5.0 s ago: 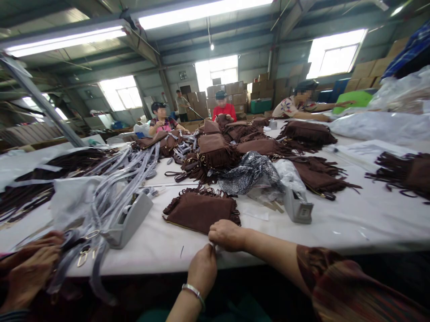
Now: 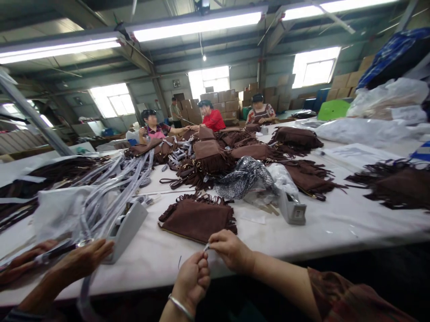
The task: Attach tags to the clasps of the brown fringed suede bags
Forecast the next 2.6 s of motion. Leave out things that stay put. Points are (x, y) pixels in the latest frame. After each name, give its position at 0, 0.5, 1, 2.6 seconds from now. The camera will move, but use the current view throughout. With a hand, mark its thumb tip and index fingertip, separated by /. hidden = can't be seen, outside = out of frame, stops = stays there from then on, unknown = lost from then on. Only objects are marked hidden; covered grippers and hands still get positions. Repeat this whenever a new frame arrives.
brown fringed suede bag: (198, 219) (197, 217) (198, 223) (195, 204)
left hand: (202, 251)/(203, 256) (199, 254)/(203, 262) (220, 259)/(225, 264) (196, 206)/(188, 211)
right hand: (215, 250)/(207, 247) (211, 254)/(208, 249) (231, 252)/(233, 253) (203, 221)/(203, 213)

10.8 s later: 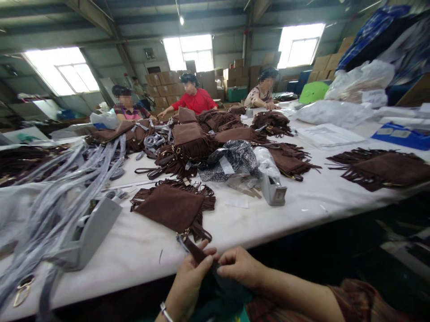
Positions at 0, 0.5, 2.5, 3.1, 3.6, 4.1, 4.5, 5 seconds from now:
translucent plastic strap sleeve: (225, 281) (228, 287) (229, 282) (231, 290) (235, 294) (231, 288) (229, 287) (230, 284)
left hand: (212, 253)/(207, 239) (208, 252)/(207, 260) (212, 256)/(211, 255) (207, 255)/(207, 258) (202, 251)/(207, 257) (202, 251)/(201, 258) (202, 252)/(201, 258) (204, 258)/(206, 260)
right hand: (220, 274)/(221, 276) (221, 276)/(220, 277) (212, 258)/(211, 257) (222, 293)/(222, 288) (211, 270)/(213, 270) (214, 263)/(219, 263) (217, 265)/(214, 260) (214, 251)/(206, 247)

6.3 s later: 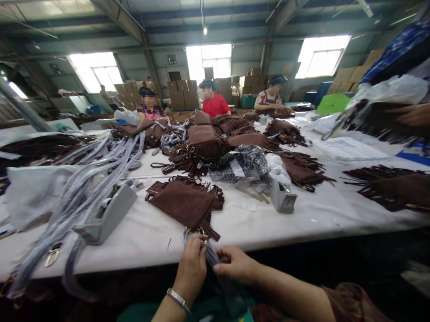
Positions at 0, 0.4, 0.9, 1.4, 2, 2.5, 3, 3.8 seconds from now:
translucent plastic strap sleeve: (225, 281) (227, 279) (218, 281) (214, 277) (213, 271) (212, 270) (202, 279) (188, 271)
left hand: (203, 247)/(207, 249) (203, 239)/(206, 243) (202, 239)/(204, 245) (200, 235)/(201, 239) (201, 232)/(202, 237) (196, 231)/(195, 232) (206, 248)/(206, 257) (191, 269)/(196, 271)
right hand: (216, 272)/(213, 263) (220, 275)/(215, 267) (210, 248)/(207, 247) (204, 238)/(201, 241) (210, 243)/(207, 243) (209, 275)/(212, 277) (209, 262)/(213, 271) (194, 265)/(194, 263)

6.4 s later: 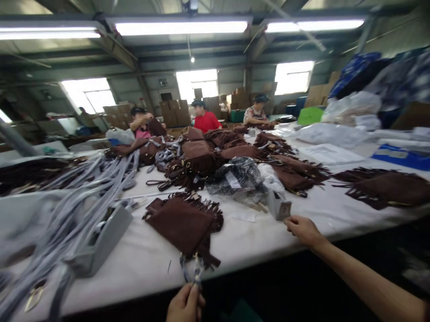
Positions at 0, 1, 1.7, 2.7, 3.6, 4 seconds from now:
translucent plastic strap sleeve: hidden (196, 296) (197, 296) outside (198, 310) (199, 313)
small piece of clear tape: (284, 220) (197, 288) hidden hidden hidden hidden
right hand: (282, 222)/(282, 228) (198, 295)/(207, 299) (199, 287)/(209, 291) (202, 292)/(198, 296) (199, 289)/(196, 292) (198, 298)/(202, 293)

